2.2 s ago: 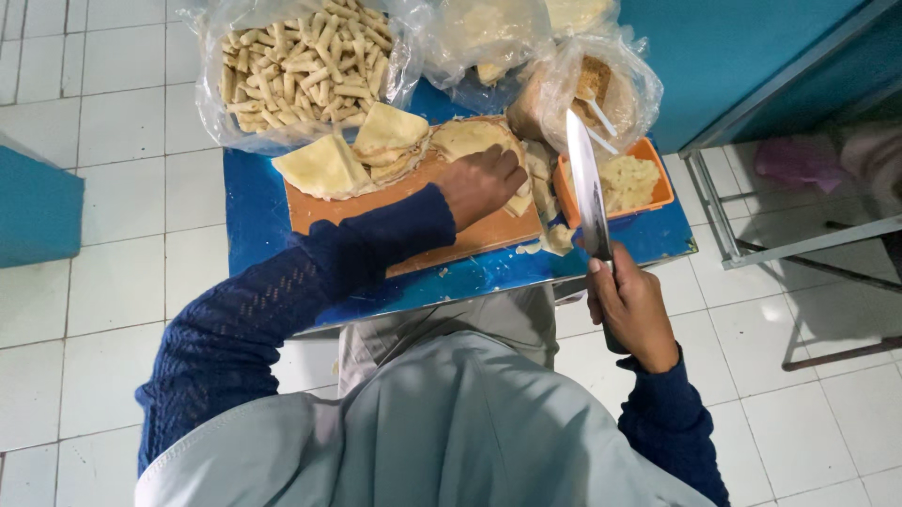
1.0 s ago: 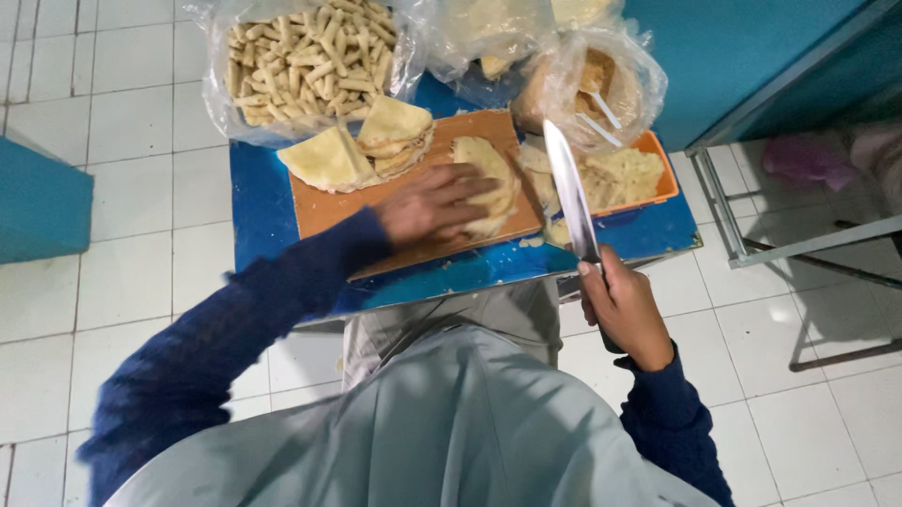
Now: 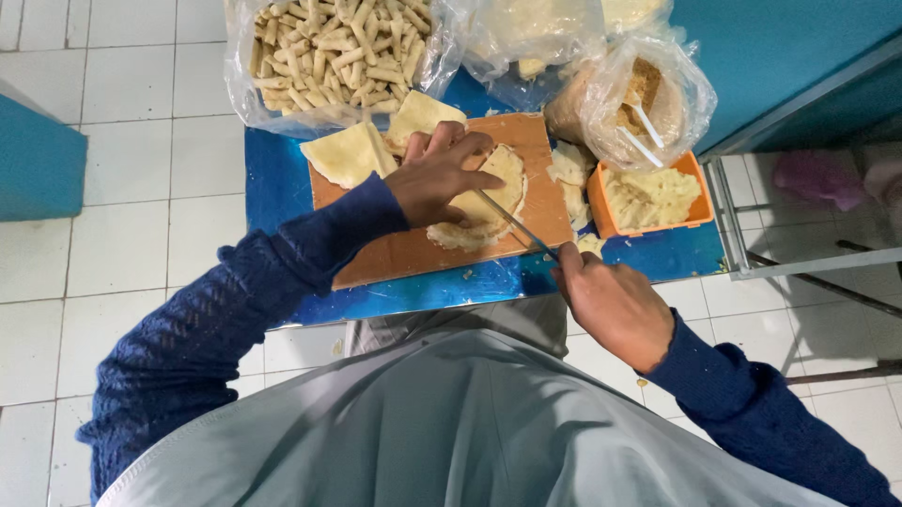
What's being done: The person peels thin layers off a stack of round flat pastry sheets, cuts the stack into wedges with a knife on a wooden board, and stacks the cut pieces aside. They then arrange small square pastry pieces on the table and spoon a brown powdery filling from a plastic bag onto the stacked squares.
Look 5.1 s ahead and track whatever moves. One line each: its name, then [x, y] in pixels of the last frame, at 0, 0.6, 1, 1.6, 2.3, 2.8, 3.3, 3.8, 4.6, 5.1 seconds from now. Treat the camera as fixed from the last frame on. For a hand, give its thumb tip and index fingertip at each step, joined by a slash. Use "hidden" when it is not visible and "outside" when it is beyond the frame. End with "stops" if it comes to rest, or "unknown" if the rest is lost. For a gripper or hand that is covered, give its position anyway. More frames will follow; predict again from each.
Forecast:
kitchen knife with dark handle: [531, 235] [522, 229] [520, 235] [508, 228] [498, 190] [428, 86] [271, 221] [273, 211] [294, 181] [294, 181]
left hand: [460, 230]/[497, 188] [466, 231]/[503, 190] [467, 232]/[502, 190] [468, 231]/[503, 187] [472, 237]/[461, 222] [453, 194]/[431, 160] [325, 252]/[325, 221] [287, 263]/[274, 238] [320, 209]/[295, 182] [473, 216]/[449, 190]
right hand: [558, 274]/[577, 266] [543, 261]/[549, 252] [542, 271]/[553, 264] [518, 251]/[525, 240] [514, 219]/[515, 158] [443, 105]/[445, 18] [325, 239]/[315, 183] [313, 63]/[300, 77] [492, 132]/[479, 125] [509, 187]/[514, 157]

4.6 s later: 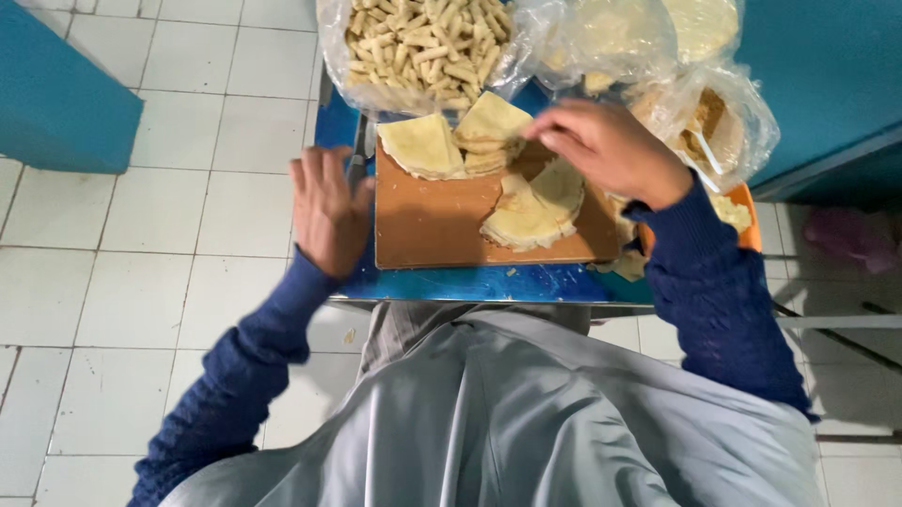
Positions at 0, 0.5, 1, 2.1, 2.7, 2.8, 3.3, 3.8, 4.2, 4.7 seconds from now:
half-round stack of pastry sheets: [536, 207] [538, 204] [550, 207] [569, 160] [591, 127] [573, 102] [629, 3] outside outside outside
small wedge stack of pastry sheets: hidden hidden [506, 193] [507, 128] [533, 99] [521, 111] [534, 137] [531, 142] [527, 153] [523, 151]
clear plastic bag for pastry pieces: [606, 39] [606, 39] [606, 39] [606, 39] [606, 39] [606, 39] [606, 39] outside outside outside
left hand: [368, 193]/[350, 164] [512, 222]/[492, 193] [513, 208]/[497, 190] [508, 137]/[497, 108] [524, 107]/[516, 76] [504, 110]/[521, 68] [551, 118]/[543, 108] [550, 130]/[541, 127] [555, 138]/[544, 137] [534, 130]/[558, 114]
right hand: [549, 141]/[536, 133] [551, 199]/[559, 171] [556, 209]/[567, 177] [593, 172]/[576, 144] [579, 127]/[581, 127] [559, 92]/[567, 93] outside outside outside outside

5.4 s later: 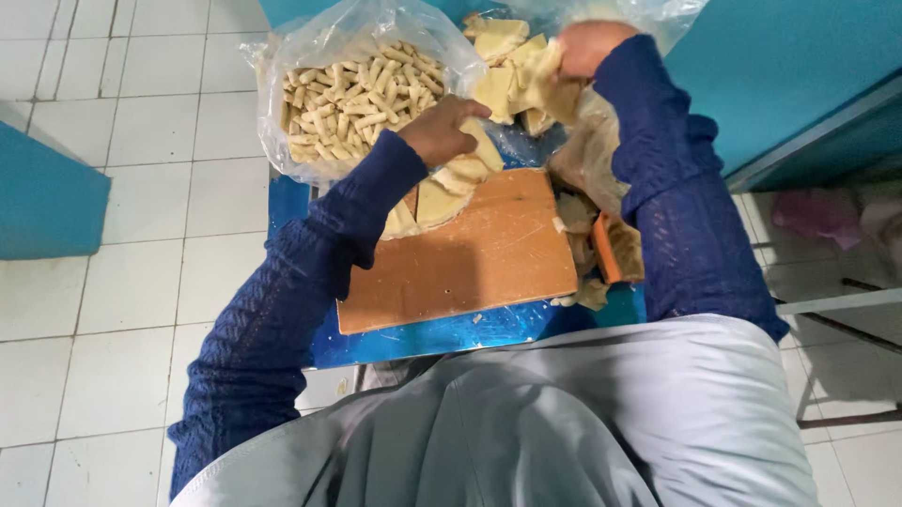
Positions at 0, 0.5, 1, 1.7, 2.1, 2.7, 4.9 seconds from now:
wedge stack of pastry sheets: [399, 221] [399, 221] [399, 221] [399, 221] [370, 222] [382, 219] [381, 210]
wedge stack of pastry sheets: [444, 200] [444, 200] [444, 200] [444, 200] [439, 195] [511, 96] [523, 68]
small wedge stack of pastry sheets: [474, 152] [520, 54] [503, 83] [522, 66] [522, 66] [522, 66] hidden
clear plastic bag for pastry pieces: [634, 21] [653, 36] [653, 36] [653, 36] [653, 36] [653, 36] [533, 63]
left hand: [475, 144]/[487, 113] [532, 37]/[507, 5] [552, 94]/[569, 39] [499, 80]/[522, 53] [361, 178]/[353, 158] [388, 216]/[362, 184] [386, 217]/[389, 191]
right hand: [540, 78]/[555, 67] [552, 60]/[562, 50] [577, 28]/[589, 2] [501, 132]/[496, 124] [448, 190]/[445, 163] [520, 97]/[522, 73] [439, 103]/[439, 44]

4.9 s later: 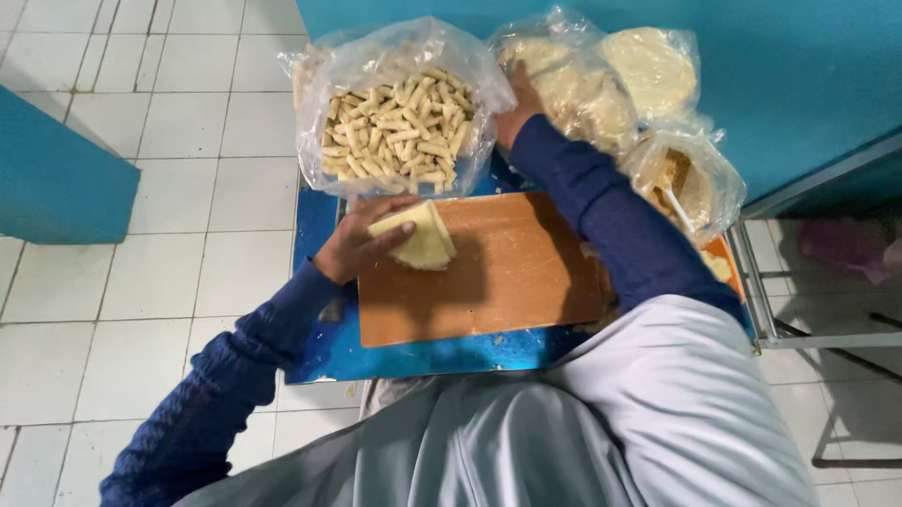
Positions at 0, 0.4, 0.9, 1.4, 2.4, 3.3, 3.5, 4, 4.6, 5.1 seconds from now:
wedge stack of pastry sheets: [416, 235] [416, 228] [415, 232] [414, 234] [419, 227] [315, 238] [309, 281] [473, 286] [584, 176] [562, 202]
clear plastic bag for pastry pieces: [567, 85] [565, 82] [552, 89] [556, 90] [567, 92] [564, 112] stops
left hand: [409, 229]/[413, 203] [409, 217]/[399, 192] [405, 228]/[402, 204] [402, 238]/[402, 203] [417, 226]/[415, 187] [287, 229]/[308, 203] [279, 259]/[301, 237] [469, 268]/[457, 221] [473, 293]/[487, 269] [436, 316]/[404, 253]
right hand: [467, 116]/[471, 58] [497, 134]/[495, 108] [516, 80]/[502, 78] [479, 55]/[483, 51] [581, 157]/[546, 152] [501, 326]/[483, 268] [491, 222]/[488, 194] [475, 282]/[460, 224] [624, 153]/[597, 147] [586, 190]/[585, 151]

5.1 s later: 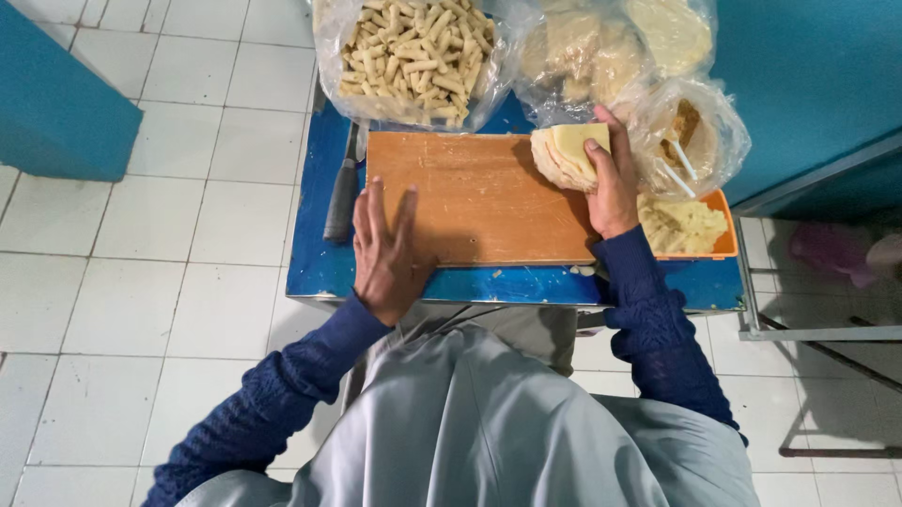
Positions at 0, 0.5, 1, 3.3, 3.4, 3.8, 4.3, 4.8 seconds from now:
kitchen knife with dark handle: [347, 173] [347, 173] hidden [345, 128] [342, 129] [321, 129] [296, 130] [272, 131]
wooden cutting board: [485, 199] [474, 210] [327, 176] [159, 189] [146, 188] [147, 201] [284, 189] [318, 204]
wedge stack of pastry sheets: [569, 155] [592, 159] [556, 151] [522, 172] stops
left hand: [435, 262]/[410, 191] [380, 244]/[351, 205] [288, 265]/[247, 227] [39, 251]/[40, 218] [31, 261]/[35, 227] [45, 280]/[44, 244] [188, 229]/[182, 198] [259, 256]/[239, 239]
right hand: [593, 149]/[596, 111] [618, 155]/[625, 109] [569, 135]/[567, 118] [250, 141]/[214, 128] [231, 167]/[208, 138] [337, 130]/[329, 107] [408, 55]/[399, 47] [362, 182]/[345, 141]

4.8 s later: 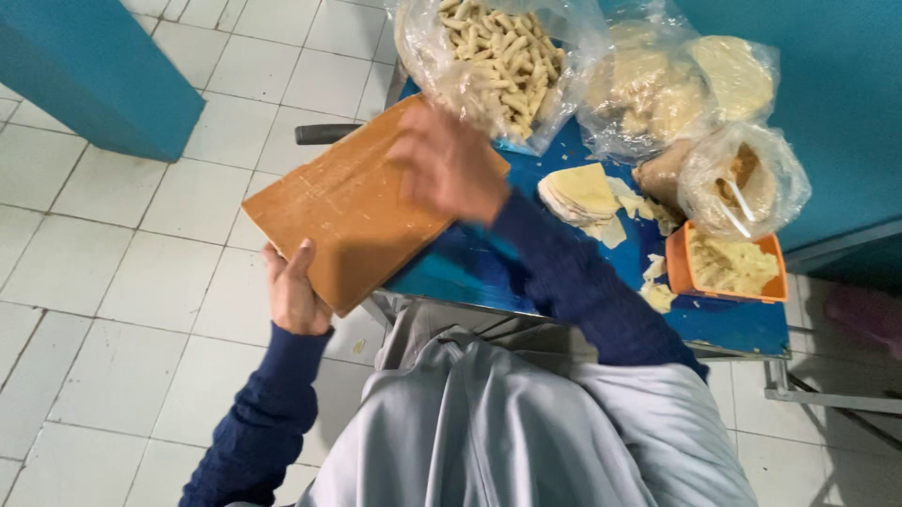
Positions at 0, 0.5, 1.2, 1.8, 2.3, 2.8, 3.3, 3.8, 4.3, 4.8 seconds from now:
kitchen knife with dark handle: [335, 134] [335, 134] [324, 129] [279, 123] [319, 117] [325, 124] [364, 87] stops
wooden cutting board: [374, 201] [374, 196] [381, 216] [367, 235] [407, 208] [411, 215] [413, 212] [406, 208] [410, 195] [407, 173]
clear bag of small pastry rolls: [493, 66] [493, 66] [493, 66] [493, 66] [493, 66] [493, 66] [493, 66] [479, 47] [484, 48] [489, 50]
left hand: [305, 245]/[289, 227] [247, 170]/[279, 176] [322, 206]/[329, 192] [299, 247]/[304, 221] [342, 230]/[333, 203] [341, 244]/[319, 207] [359, 244]/[343, 185] [476, 277]/[480, 222] [473, 251]/[482, 201] [474, 221]/[479, 173]
right hand: [414, 187]/[405, 147] [400, 261]/[385, 227] [313, 142]/[305, 106] [258, 139]/[254, 108] [315, 112]/[308, 96] [326, 138]/[320, 114] [488, 92]/[495, 76] [529, 55]/[531, 48] unknown

